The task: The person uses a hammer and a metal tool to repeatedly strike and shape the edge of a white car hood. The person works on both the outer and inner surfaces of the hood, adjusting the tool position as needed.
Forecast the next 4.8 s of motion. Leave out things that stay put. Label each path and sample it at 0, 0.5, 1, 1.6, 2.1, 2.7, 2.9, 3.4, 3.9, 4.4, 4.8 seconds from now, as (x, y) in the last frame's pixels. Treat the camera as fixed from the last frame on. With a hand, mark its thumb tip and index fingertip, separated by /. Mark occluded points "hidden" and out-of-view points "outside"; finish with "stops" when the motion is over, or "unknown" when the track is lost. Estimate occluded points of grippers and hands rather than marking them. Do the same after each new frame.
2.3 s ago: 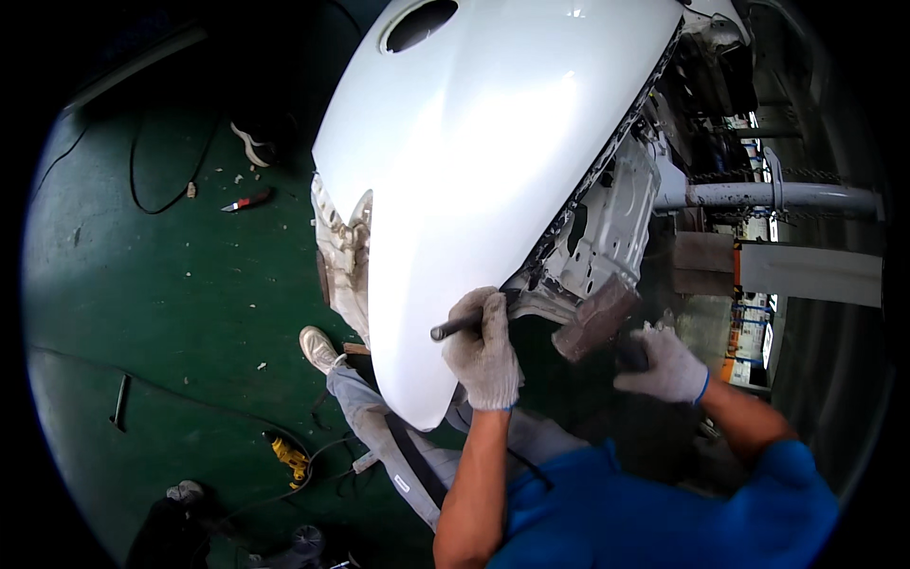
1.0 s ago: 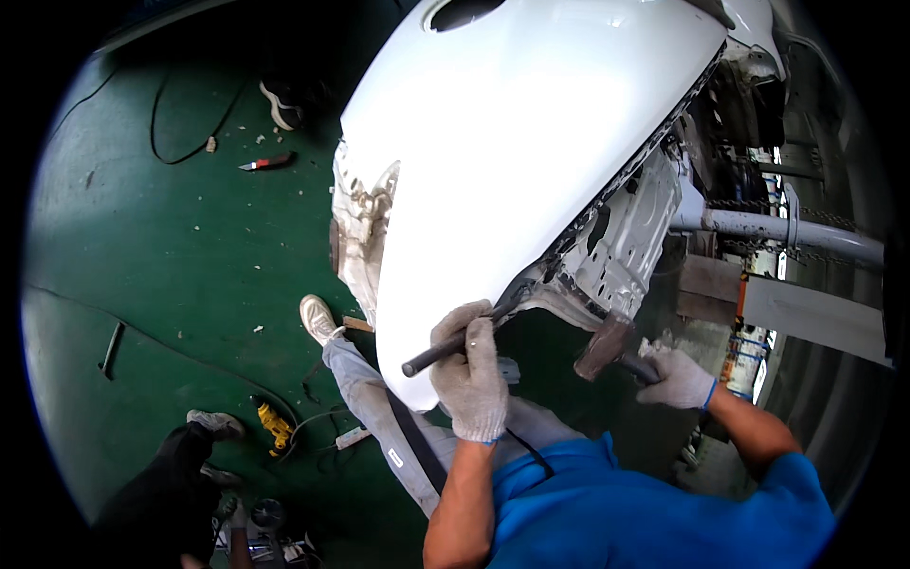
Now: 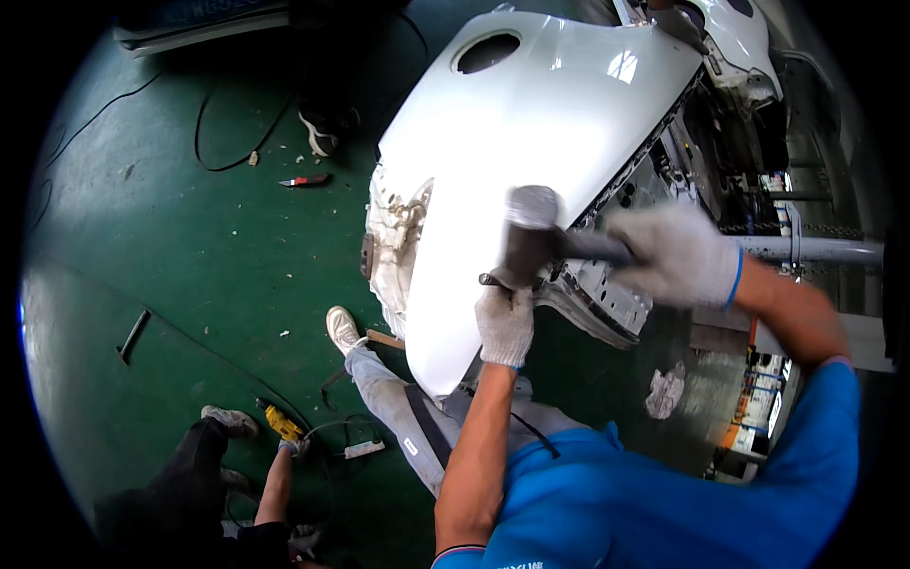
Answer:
metal-handled sledge hammer: (566, 243) (509, 241) (628, 321) (606, 403) (605, 377) (219, 345) (455, 281) (360, 247) (372, 308) (425, 295) (371, 276)
steel chisel: (500, 282) (503, 292) (471, 324) (481, 317) (476, 309) (499, 285) (506, 277) (473, 295) (473, 295) (498, 277) (486, 291)
left hand: (522, 275)/(518, 271) (510, 278)/(504, 275) (487, 309)/(486, 302) (498, 306)/(490, 297) (492, 296)/(487, 289) (497, 280)/(495, 284) (512, 270)/(504, 267) (490, 280)/(487, 278) (487, 282)/(484, 277) (505, 272)/(498, 266) (505, 279)/(496, 275)
right hand: (613, 273)/(626, 246) (576, 208)/(560, 191) (633, 359)/(643, 346) (618, 423)/(626, 413) (617, 406)/(626, 390) (399, 258)/(376, 246) (493, 240)/(486, 233) (460, 216)/(437, 200) (426, 264)/(405, 253) (454, 258)/(434, 247) (463, 239)/(448, 225)

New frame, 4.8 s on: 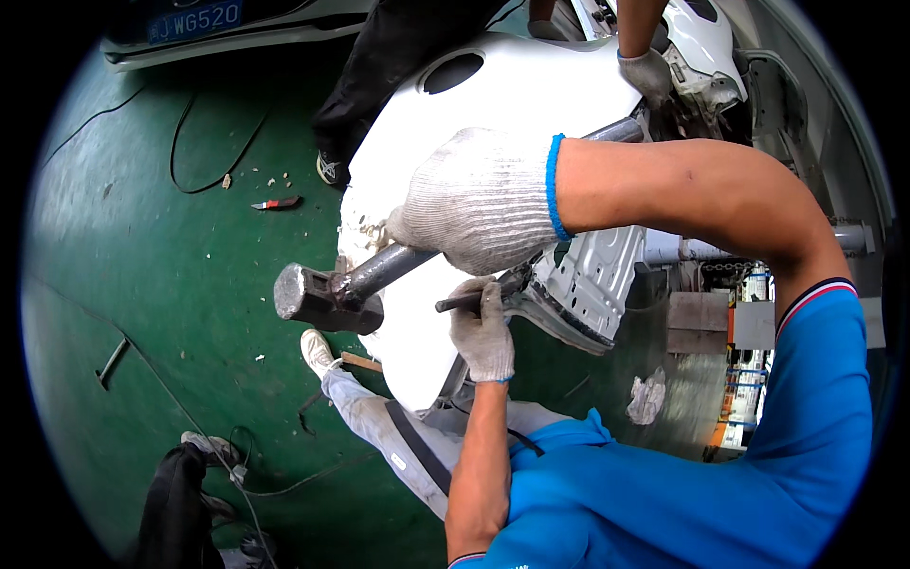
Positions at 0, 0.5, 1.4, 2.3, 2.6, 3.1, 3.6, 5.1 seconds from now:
metal-handled sledge hammer: (370, 276) (440, 280) (519, 269) (490, 291) (438, 310) (472, 271) (510, 246) (604, 329)
steel chisel: (473, 299) (487, 303) (546, 293) (498, 290) (485, 284) (480, 275) (470, 290) (444, 323)
left hand: (491, 287)/(482, 283) (504, 290)/(494, 285) (549, 284)/(542, 276) (518, 280)/(509, 273) (507, 273)/(497, 266) (497, 267)/(490, 264) (488, 281)/(478, 276) (458, 318)/(443, 312)
right hand: (460, 239)/(445, 226) (547, 246)/(536, 238) (582, 244)/(570, 234) (594, 263)/(578, 242) (548, 247)/(543, 237) (600, 241)/(579, 231) (602, 250)/(587, 230) (598, 367)/(606, 360)

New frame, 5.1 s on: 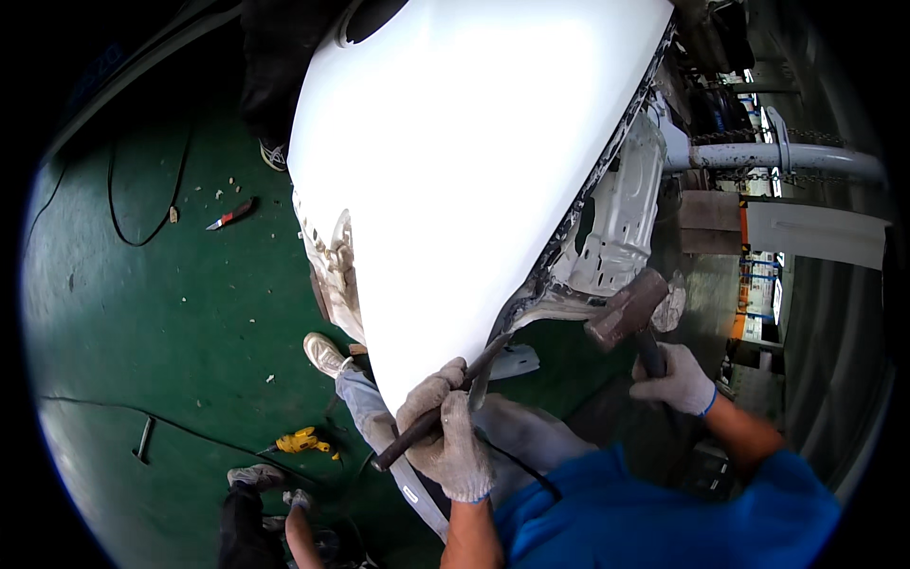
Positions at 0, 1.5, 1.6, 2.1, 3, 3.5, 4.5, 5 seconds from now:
metal-handled sledge hammer: (644, 339) (623, 362) (633, 352) (653, 313) (631, 69) (639, 353) (594, 402) (218, 307)
steel chisel: (441, 405) (478, 352) (488, 329) (493, 298) (465, 330) (428, 443) (470, 364) (468, 320)
left hand: (456, 395)/(436, 388) (513, 328)/(498, 316) (520, 313)/(507, 306) (526, 296)/(509, 288) (502, 320)/(481, 308) (453, 433)/(436, 424) (497, 342)/(483, 326) (480, 309)/(471, 297)
right hand: (636, 392)/(646, 378) (619, 406)/(623, 389) (628, 395)/(631, 377) (657, 361)/(660, 340) (713, 213)/(711, 175) (638, 405)/(644, 383) (602, 434)/(608, 418) (589, 333)/(616, 250)

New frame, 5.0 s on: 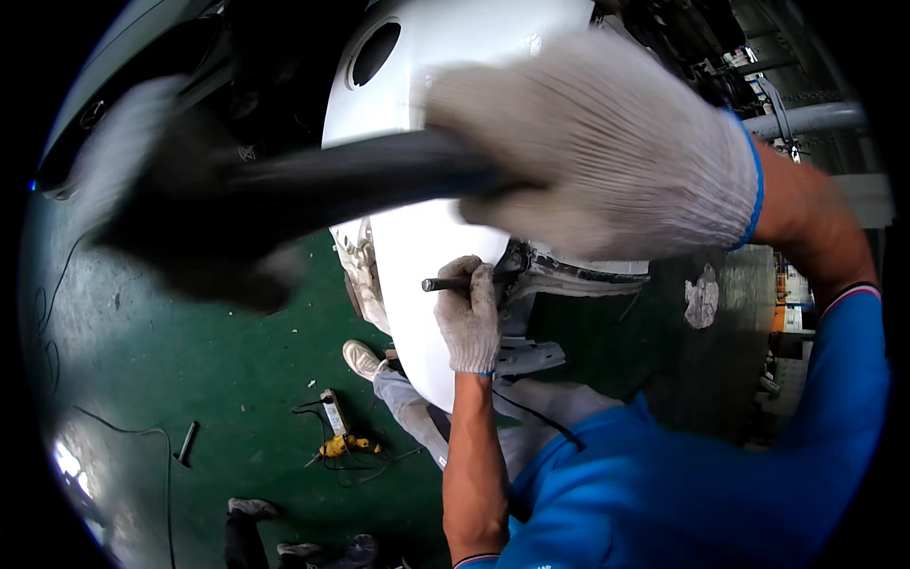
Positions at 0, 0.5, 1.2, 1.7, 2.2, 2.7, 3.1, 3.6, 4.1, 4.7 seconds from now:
metal-handled sledge hammer: (306, 192) (329, 250) (636, 300) (481, 255) (570, 248) (628, 390) (605, 416) (625, 361) (666, 265) (666, 271)
steel chisel: (462, 283) (464, 284) (470, 310) (463, 307) (444, 321) (605, 317) (601, 254) (591, 230) (581, 245) (584, 244)
left hand: (470, 273)/(464, 266) (480, 273)/(474, 265) (482, 294)/(470, 286) (478, 282)/(472, 283) (454, 294)/(461, 292) (620, 327)/(624, 301) (623, 256)/(623, 244) (608, 230)/(614, 217) (598, 242)/(606, 228) (600, 245)/(606, 233)
right hand: (467, 206)/(457, 158) (470, 193)/(446, 177) (638, 346)/(648, 333) (547, 278)/(555, 250) (630, 281)/(631, 259) (617, 406)/(621, 406) (598, 431)/(602, 429) (619, 375)/(620, 371) (659, 272)/(662, 273) (657, 283)/(660, 283)

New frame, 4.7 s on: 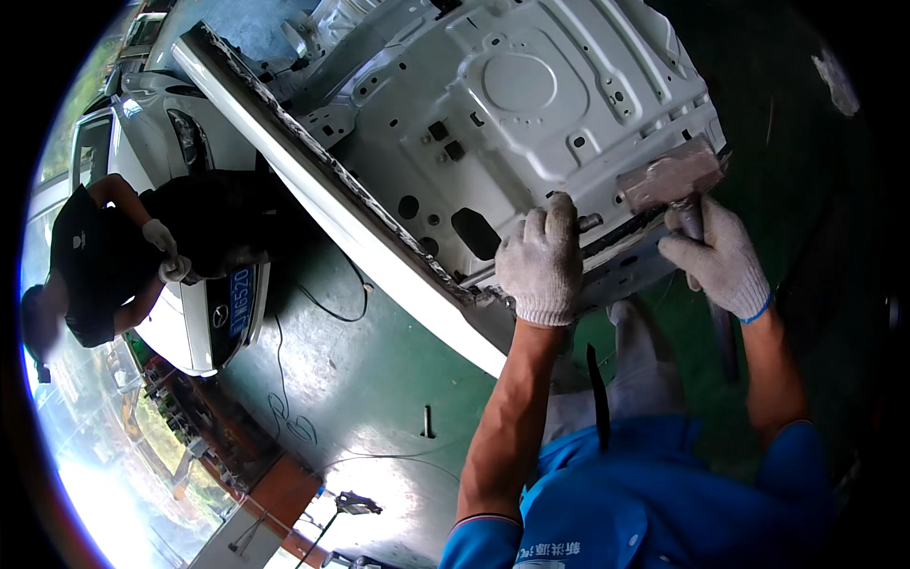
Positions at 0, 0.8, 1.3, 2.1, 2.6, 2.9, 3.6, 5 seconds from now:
metal-handled sledge hammer: (687, 212) (683, 274) (712, 222) (701, 242) (804, 258) (676, 256) (681, 340) (676, 323)
steel chisel: (533, 250) (548, 272) (528, 269) (541, 264) (534, 260) (538, 276) (550, 314) (544, 293)
left hand: (566, 224)/(564, 207) (585, 251)/(582, 232) (569, 240)/(560, 221) (591, 243)/(585, 219) (575, 233)/(573, 217) (573, 243)/(571, 235) (619, 317)/(610, 290) (574, 286)/(584, 264)
right hand: (666, 247)/(679, 238) (660, 298)/(665, 281) (694, 248)/(694, 217) (676, 267)/(681, 247) (797, 194)/(787, 168) (660, 278)/(668, 253) (664, 363)/(660, 339) (662, 337)/(660, 313)

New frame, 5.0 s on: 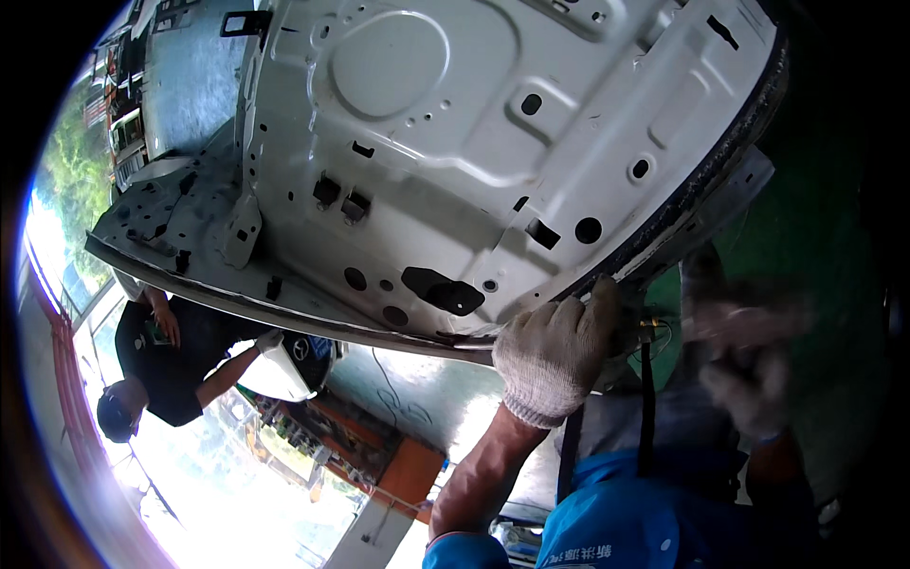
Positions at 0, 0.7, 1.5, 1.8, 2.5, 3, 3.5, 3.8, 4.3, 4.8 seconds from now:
metal-handled sledge hammer: (746, 341) (793, 319) (743, 345) hidden (750, 280) (695, 239) (677, 204) (671, 194) (679, 188) (685, 187)
steel chisel: (552, 339) (569, 365) (473, 318) (489, 308) (579, 413) (587, 412) (549, 410) (557, 390) (572, 391) (610, 404)
left hand: (596, 314)/(604, 283) (636, 335)/(637, 307) (469, 275)/(451, 271) (493, 275)/(483, 277) (636, 391)/(619, 360) (648, 393)/(635, 366) (568, 387)/(546, 361) (574, 363)/(547, 344) (570, 376)/(550, 359) (668, 411)/(657, 374)
right hand: (726, 367)/(726, 325) (757, 339)/(767, 320) (705, 374)/(717, 327) unknown

